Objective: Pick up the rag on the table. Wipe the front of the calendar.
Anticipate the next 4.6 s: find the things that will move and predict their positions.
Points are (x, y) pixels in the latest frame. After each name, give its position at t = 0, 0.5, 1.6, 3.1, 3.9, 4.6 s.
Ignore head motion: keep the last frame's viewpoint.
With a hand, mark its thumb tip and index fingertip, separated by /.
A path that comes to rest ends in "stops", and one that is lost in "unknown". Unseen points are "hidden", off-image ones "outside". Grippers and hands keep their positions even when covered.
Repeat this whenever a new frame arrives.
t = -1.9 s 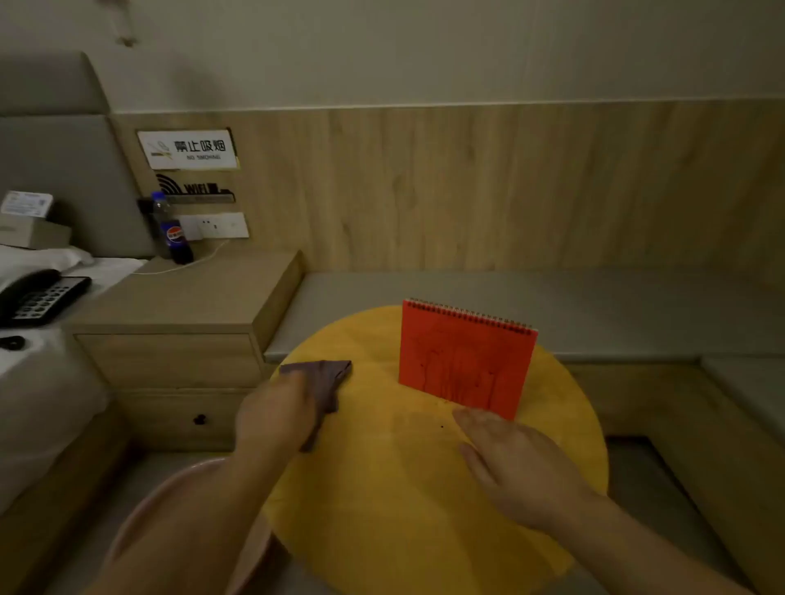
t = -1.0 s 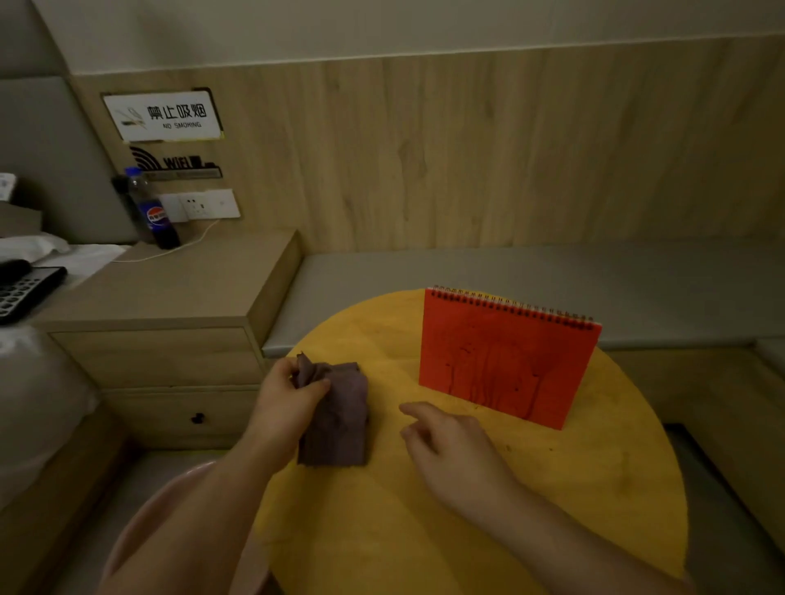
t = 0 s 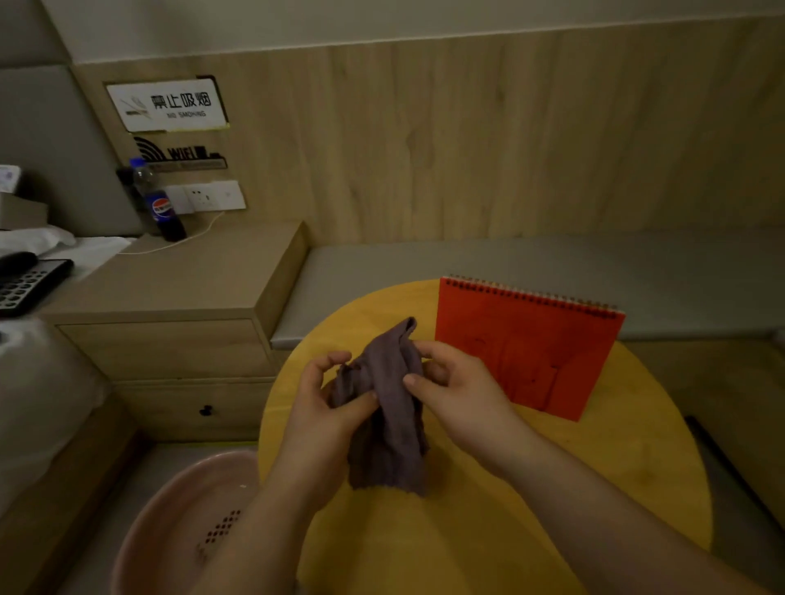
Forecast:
purple rag: (386, 407) (533, 431) (616, 507) outside (701, 297) (715, 430)
red spiral-bound desk calendar: (525, 346) (525, 346) (525, 346) (504, 348) (538, 400) (521, 399)
left hand: (384, 395)/(354, 359) (510, 444)/(434, 361) (609, 460)/(588, 447) (408, 313)/(443, 316) (415, 333)/(450, 342) (399, 342)/(432, 346)
right hand: (405, 376)/(390, 350) (546, 400)/(550, 391) (661, 492)/(615, 460) outside (662, 262)/(689, 252) (658, 387)/(738, 401)

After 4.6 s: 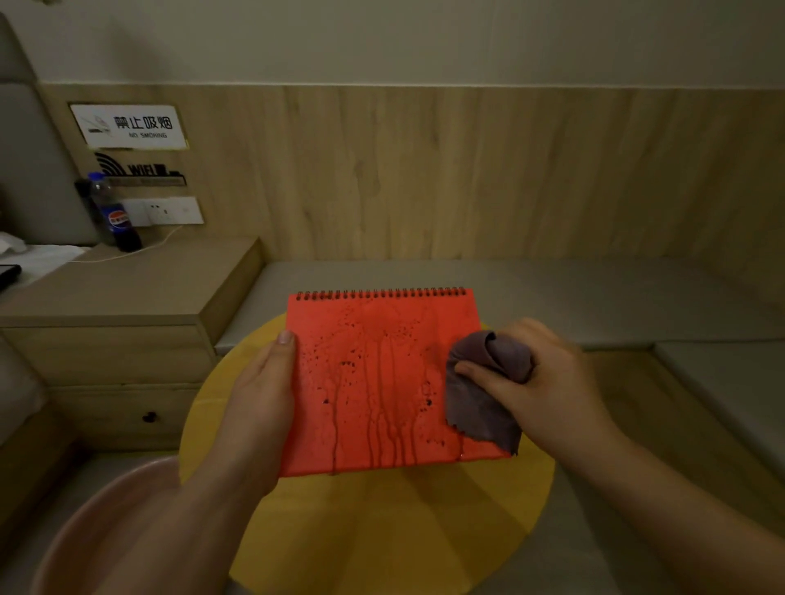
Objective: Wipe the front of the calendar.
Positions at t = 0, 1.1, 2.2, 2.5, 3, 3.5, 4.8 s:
purple rag: (486, 388) (494, 328) (490, 312) (460, 361) (459, 551) (451, 362) (432, 527)
red spiral-bound desk calendar: (390, 380) (406, 404) (416, 461) (400, 457) (388, 451) (412, 472) (411, 461)
left hand: (284, 329)/(315, 335) (273, 333)/(313, 339) (264, 368)/(307, 381) (249, 373)/(290, 385) (235, 376)/(282, 392) (260, 381)/(298, 400) (258, 385)/(301, 402)
right hand: (461, 361)/(493, 365) (468, 300)/(485, 281) (464, 286)/(473, 263) (427, 324)/(447, 315) (438, 507)/(418, 480) (425, 331)/(434, 311) (395, 482)/(402, 457)

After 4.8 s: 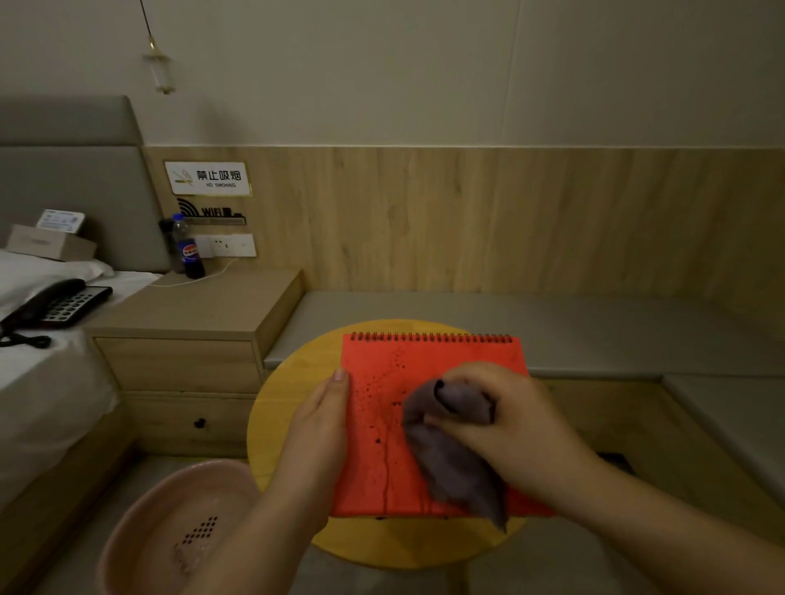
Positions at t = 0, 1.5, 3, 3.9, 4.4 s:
purple rag: (451, 445) (420, 484) (401, 505) (395, 375) (387, 508)
red spiral-bound desk calendar: (437, 424) (438, 426) (434, 426) (451, 435) (433, 429)
left hand: (335, 367)/(363, 381) (338, 372)/(363, 385) (334, 368)/(362, 391) (345, 377)/(380, 378) (331, 375)/(373, 408)
right hand: (429, 418)/(433, 405) (406, 458)/(395, 437) (387, 481)/(371, 463) (380, 347)/(381, 335) (378, 479)/(357, 463)

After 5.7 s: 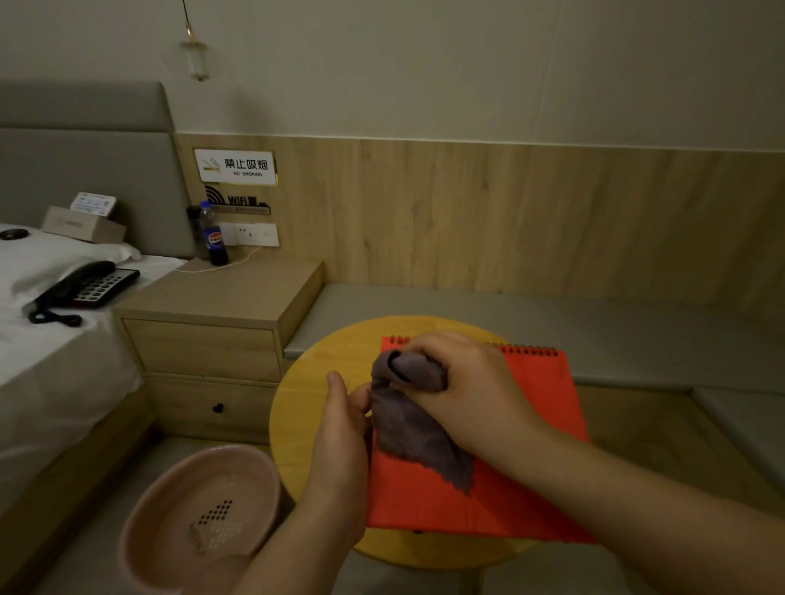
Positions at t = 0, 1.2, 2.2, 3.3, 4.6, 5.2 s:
purple rag: (413, 415) (617, 393) (490, 388) (562, 375) (424, 399) (543, 388)
red spiral-bound desk calendar: (478, 439) (450, 431) (482, 437) (469, 434) (468, 430) (459, 425)
left hand: (338, 373)/(405, 387) (349, 380)/(371, 392) (380, 385)/(397, 383) (360, 378)/(365, 367) (366, 386)/(393, 384) (358, 379)/(362, 371)
right hand: (405, 384)/(400, 371) (627, 358)/(639, 361) (501, 355)/(510, 366) (576, 342)/(588, 349) (439, 370)/(446, 367) (544, 347)/(554, 349)

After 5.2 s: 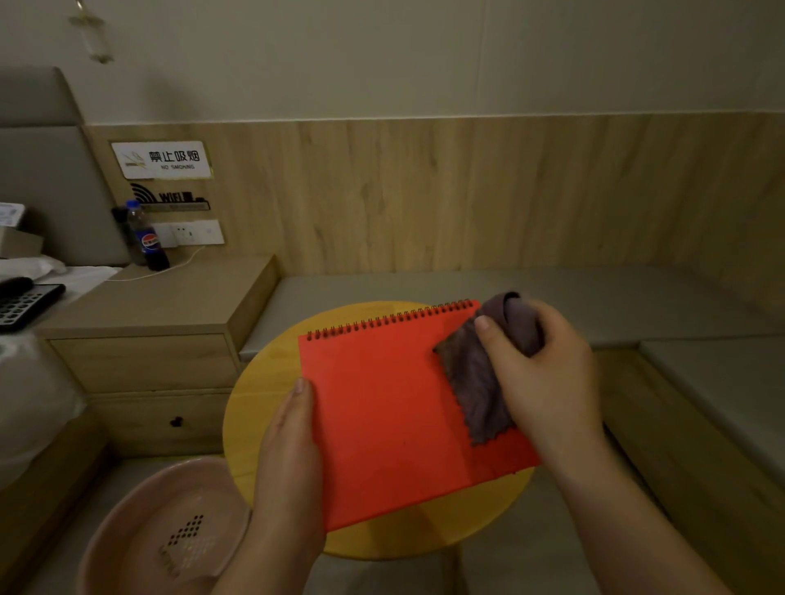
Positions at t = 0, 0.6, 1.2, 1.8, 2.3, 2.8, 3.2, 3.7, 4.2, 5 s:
purple rag: (488, 363) (448, 370) (468, 367) (349, 404) (483, 372) (466, 390) (357, 447) (459, 423) (492, 422) (422, 444)
red spiral-bound desk calendar: (411, 411) (398, 409) (405, 403) (408, 398) (386, 401) (394, 390) (413, 388) (402, 392) (406, 395) (409, 396)
left hand: (298, 378)/(306, 368) (290, 376)/(300, 366) (294, 375)/(310, 366) (303, 378)/(341, 381) (277, 375)/(298, 369) (287, 358)/(308, 353) (309, 365)/(353, 386) (302, 368)/(333, 363) (302, 367)/(327, 359) (302, 371)/(329, 366)
right hand: (486, 321)/(496, 322) (447, 384)/(446, 349) (470, 373)/(473, 341) (355, 407)/(346, 380) (492, 374)/(492, 344) (471, 395)/(471, 364) (357, 463)/(351, 431) (466, 428)/(464, 397) (500, 426)/(499, 395) (430, 452)/(425, 421)

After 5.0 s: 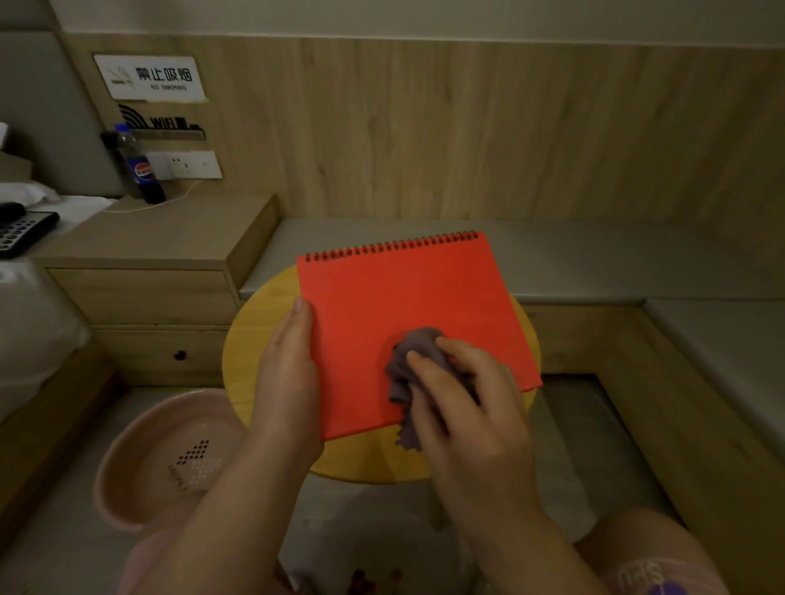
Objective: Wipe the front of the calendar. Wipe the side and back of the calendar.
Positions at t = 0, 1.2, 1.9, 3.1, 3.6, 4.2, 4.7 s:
purple rag: (420, 375) (397, 362) (504, 346) (523, 310) (593, 291) (516, 294) (432, 294)
red spiral-bound desk calendar: (408, 331) (426, 349) (408, 347) (411, 337) (414, 335) (400, 315) (408, 309)
left hand: (299, 298)/(327, 298) (311, 315)/(348, 316) (312, 306)/(343, 313) (342, 351)/(366, 339) (300, 289)/(325, 279) (280, 256)/(314, 242) (293, 250)/(329, 237)
right hand: (427, 383)/(423, 352) (409, 366)/(403, 337) (501, 353)/(504, 320) (515, 305)/(525, 279) (599, 270)/(636, 243) (513, 290)/(543, 246) (431, 298)/(452, 255)

